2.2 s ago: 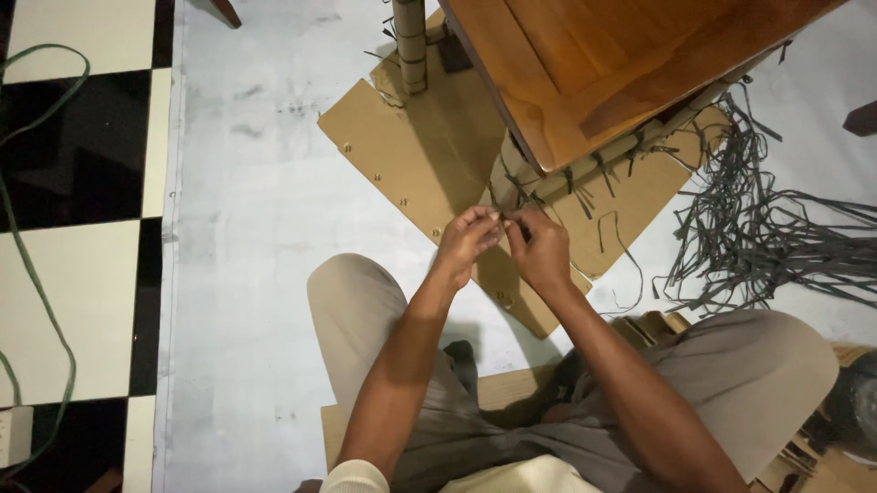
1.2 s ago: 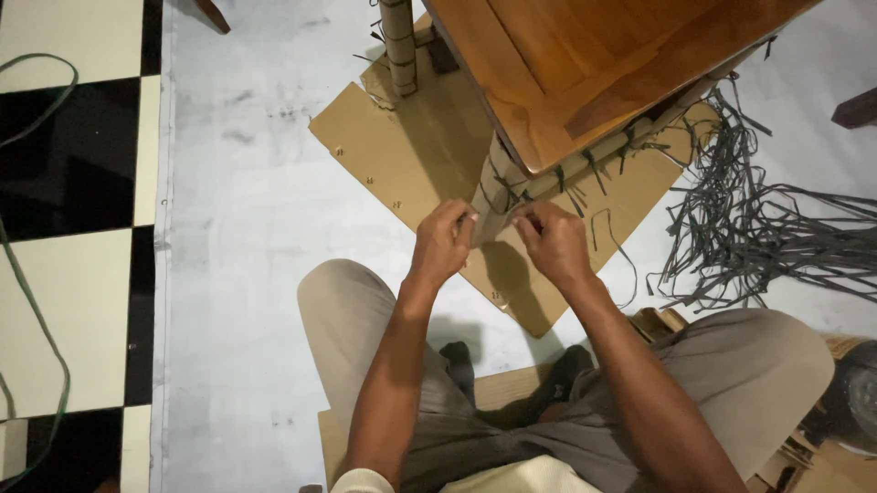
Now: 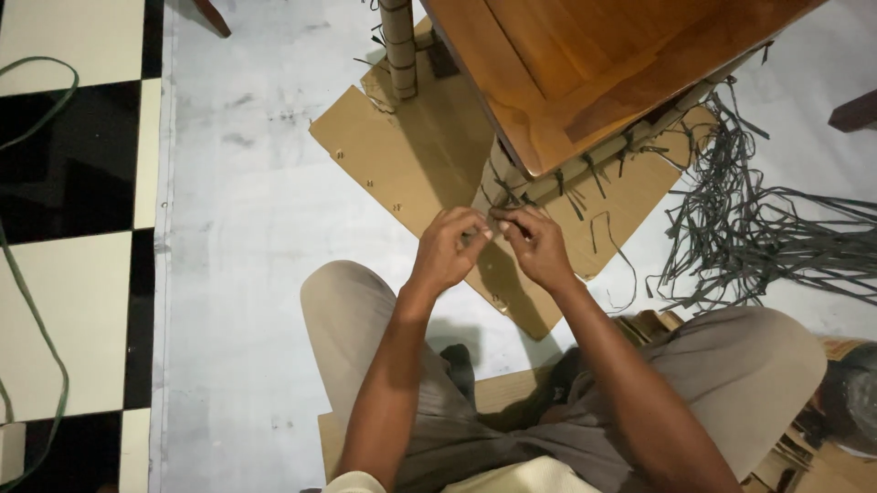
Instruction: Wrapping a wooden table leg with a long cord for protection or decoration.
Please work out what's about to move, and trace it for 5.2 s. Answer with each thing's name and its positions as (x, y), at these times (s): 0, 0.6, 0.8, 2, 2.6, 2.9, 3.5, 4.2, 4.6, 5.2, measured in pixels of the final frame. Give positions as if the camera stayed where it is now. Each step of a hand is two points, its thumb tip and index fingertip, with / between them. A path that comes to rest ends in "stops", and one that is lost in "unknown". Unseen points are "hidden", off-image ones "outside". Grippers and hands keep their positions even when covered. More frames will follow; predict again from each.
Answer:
left hand: (488, 237)/(485, 233) (483, 224)/(493, 214) (485, 222)/(490, 214) (485, 218)/(484, 208) (484, 215)/(482, 211) (479, 206)/(479, 203) (481, 208)/(484, 204) (481, 221)/(478, 208) (558, 276)/(566, 266) (557, 324)/(562, 317)
right hand: (499, 222)/(496, 222) (500, 220)/(496, 224) (503, 220)/(499, 224) (500, 225)/(494, 217) (491, 232)/(489, 221) (495, 230)/(496, 228) (492, 237)/(493, 239) (501, 248)/(500, 245) (530, 277)/(527, 277) (652, 284)/(653, 280)

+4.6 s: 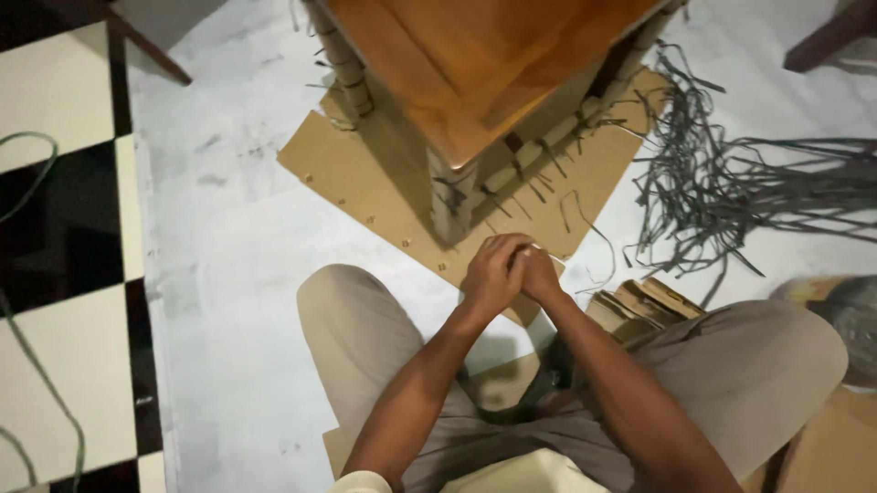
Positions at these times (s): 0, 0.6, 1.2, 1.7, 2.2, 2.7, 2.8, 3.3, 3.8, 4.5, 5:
short dark cord strip: hidden (649, 227) (647, 235) (638, 236) (550, 245) (501, 286) (501, 283) (511, 250) (477, 175) (462, 187) (475, 222)
left hand: (526, 253)/(532, 242) (544, 302)/(548, 294) (546, 296)/(549, 290) (536, 299)/(539, 291) (530, 261)/(527, 262) (510, 254)/(519, 254) (510, 252)/(518, 253) (517, 268)/(523, 270) (429, 183)/(425, 194) (430, 184)/(436, 195) (440, 218)/(445, 217)
right hand: (512, 263)/(510, 263) (632, 248)/(634, 244) (627, 252)/(626, 250) (631, 256)/(626, 257) (550, 260)/(545, 260) (501, 330)/(502, 334) (513, 329)/(507, 327) (519, 244)/(520, 238) (518, 163)/(520, 156) (492, 181)/(490, 177) (498, 207)/(495, 209)

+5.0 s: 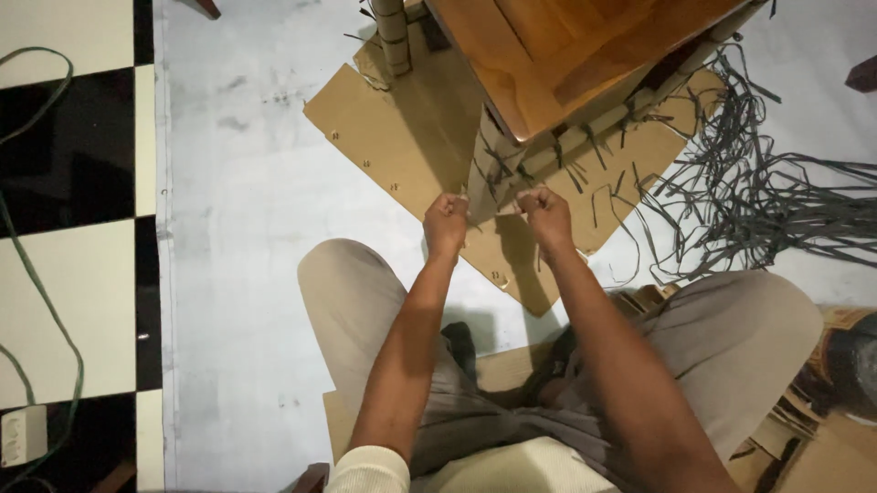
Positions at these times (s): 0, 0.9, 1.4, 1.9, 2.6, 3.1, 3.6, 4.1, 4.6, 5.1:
short dark cord strip: (496, 212) (498, 233) (485, 240) (493, 227) (489, 223) (487, 222) (488, 218) (492, 215) (489, 220) (488, 206)
left hand: (460, 203)/(465, 202) (484, 221)/(483, 219) (487, 225)/(487, 224) (494, 231)/(490, 228) (480, 231)/(484, 224) (475, 232)/(479, 225) (483, 213)/(485, 212) (489, 216)/(486, 215) (486, 229)/(488, 218) (463, 213)/(463, 210)
right hand: (523, 200)/(519, 201) (514, 222)/(512, 222) (489, 245)/(485, 244) (501, 226)/(499, 225) (497, 224)/(494, 218) (499, 223)/(491, 214) (494, 223)/(494, 219) (500, 219)/(497, 217) (497, 227)/(491, 221) (518, 211)/(520, 210)

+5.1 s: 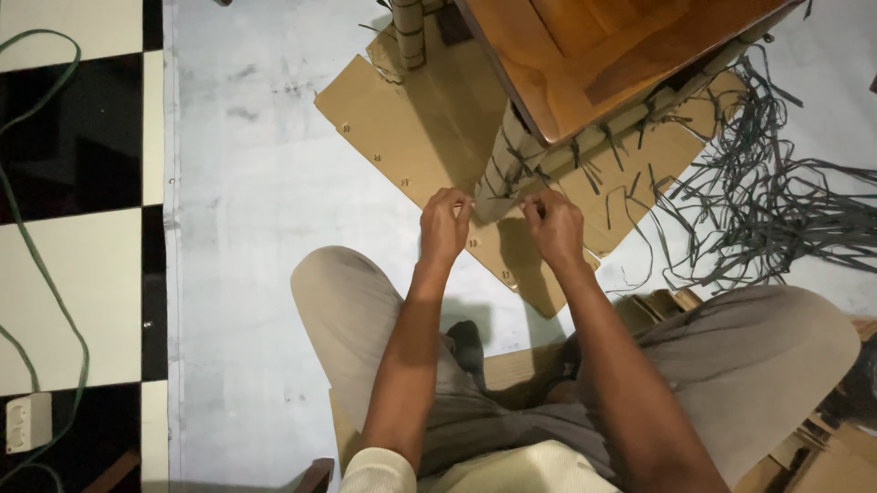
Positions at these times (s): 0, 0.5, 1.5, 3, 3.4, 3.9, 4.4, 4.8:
left hand: (470, 207)/(470, 204) (465, 196)/(464, 198) (464, 193)/(467, 195) (489, 197)/(493, 197) (489, 197)/(491, 200) (491, 202)/(491, 204) (496, 206)/(491, 203) (488, 196)/(487, 192)
right hand: (526, 207)/(528, 205) (531, 210)/(524, 207) (529, 213)/(522, 205) (498, 213)/(498, 210) (501, 207)/(507, 203) (498, 212)/(496, 209) stops

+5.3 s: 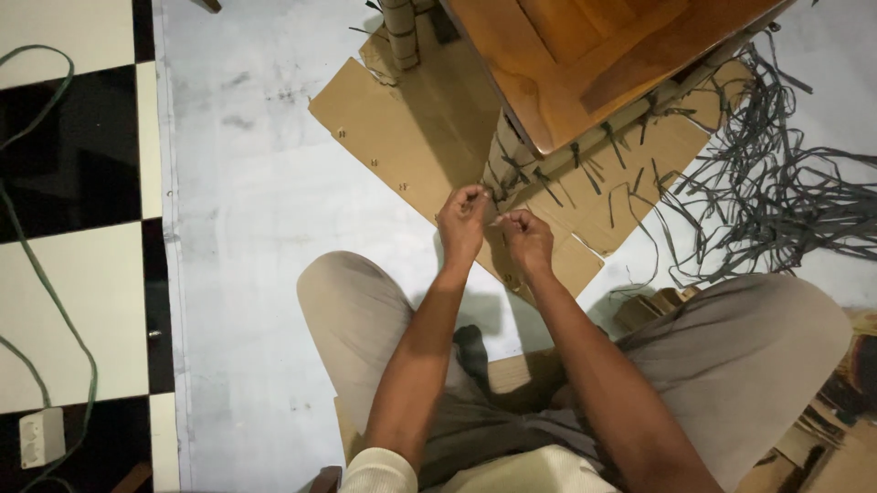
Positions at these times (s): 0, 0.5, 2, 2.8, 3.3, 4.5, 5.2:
short dark cord strip: hidden hidden (653, 210) (676, 226) (622, 219) (522, 247) (509, 206)
left hand: (484, 197)/(484, 191) (488, 198)/(488, 192) (563, 264)/(566, 257) (574, 292)/(574, 283) (579, 267)/(573, 256) (515, 238)/(516, 233) (476, 175)/(485, 178)
right hand: (502, 220)/(503, 219) (500, 223)/(500, 221) (577, 276)/(573, 269) (660, 266)/(664, 263) (620, 255)/(618, 242) (534, 256)/(531, 251) (530, 199)/(529, 199)

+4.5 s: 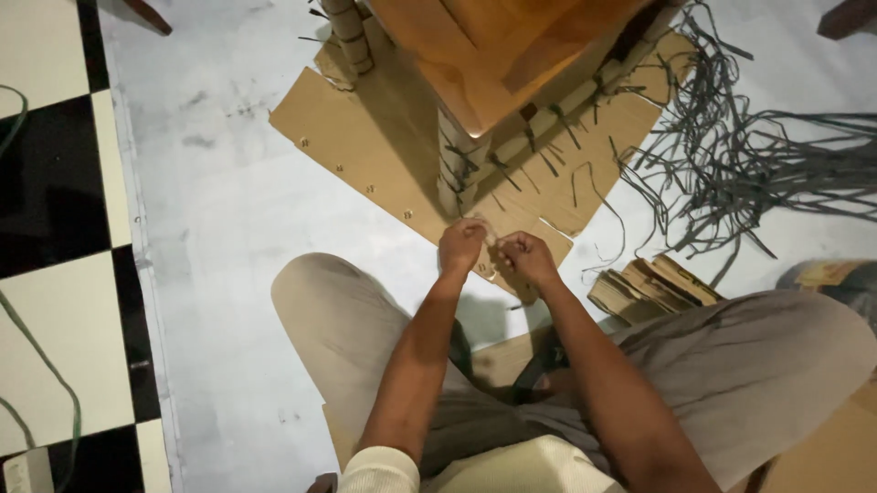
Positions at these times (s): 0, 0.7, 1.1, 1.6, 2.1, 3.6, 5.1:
short dark cord strip: (491, 238) (473, 200) (479, 202) (462, 201) (467, 204) (470, 214) (475, 211)
left hand: (484, 231)/(486, 227) (438, 172)/(449, 175) (449, 180)/(460, 169) (435, 188)/(433, 181) (445, 203)/(443, 206) (476, 226)/(475, 224) (473, 215)/(471, 214)
right hand: (505, 247)/(501, 242) (494, 192)/(493, 192) (499, 198)/(495, 199) (500, 193)/(500, 194) (493, 205)/(493, 206) (475, 217)/(476, 214) (480, 215)/(479, 210)

